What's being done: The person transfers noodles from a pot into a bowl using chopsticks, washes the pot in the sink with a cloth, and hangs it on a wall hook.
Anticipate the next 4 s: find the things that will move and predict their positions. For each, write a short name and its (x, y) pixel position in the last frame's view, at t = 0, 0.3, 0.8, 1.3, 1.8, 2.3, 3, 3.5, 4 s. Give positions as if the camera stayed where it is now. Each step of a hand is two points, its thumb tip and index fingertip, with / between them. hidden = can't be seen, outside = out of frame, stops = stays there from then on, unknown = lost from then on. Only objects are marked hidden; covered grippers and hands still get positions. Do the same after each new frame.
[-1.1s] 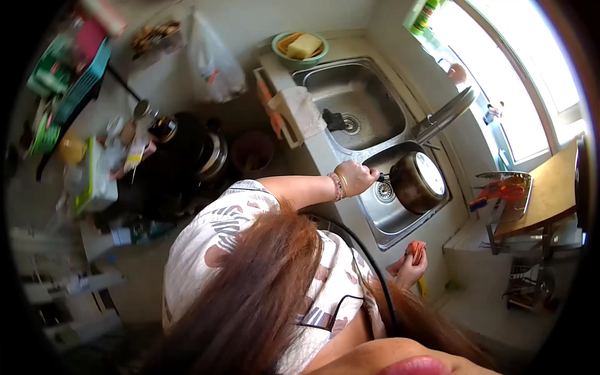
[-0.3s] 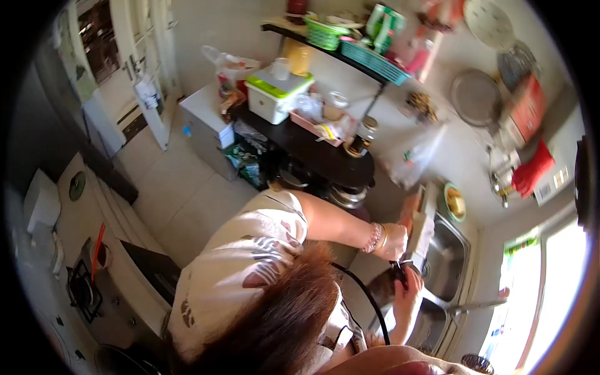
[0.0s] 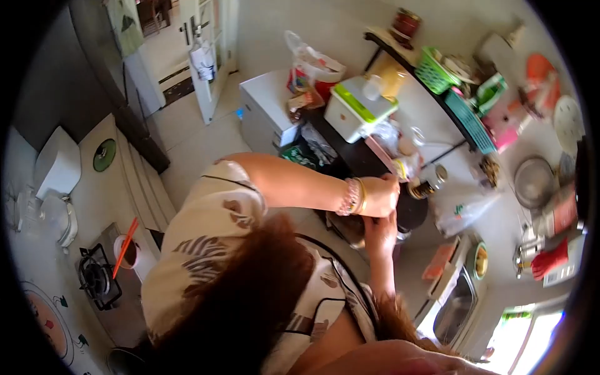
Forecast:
small steel saucepan with black handle: (351, 228) (261, 139) (245, 11) outside outside outside outside outside outside
white glass-paned door: (210, 52) (210, 52) (210, 52) outside stops
left hand: (377, 204)/(376, 196) (269, 101)/(266, 97) outside (215, 5)/(213, 2) (227, 5)/(226, 6) (229, 3)/(228, 6) (228, 6)/(227, 8) (228, 12)/(227, 14) (210, 24)/(209, 28)
right hand: (366, 215)/(375, 207) (266, 120)/(269, 114) outside outside outside outside outside outside outside

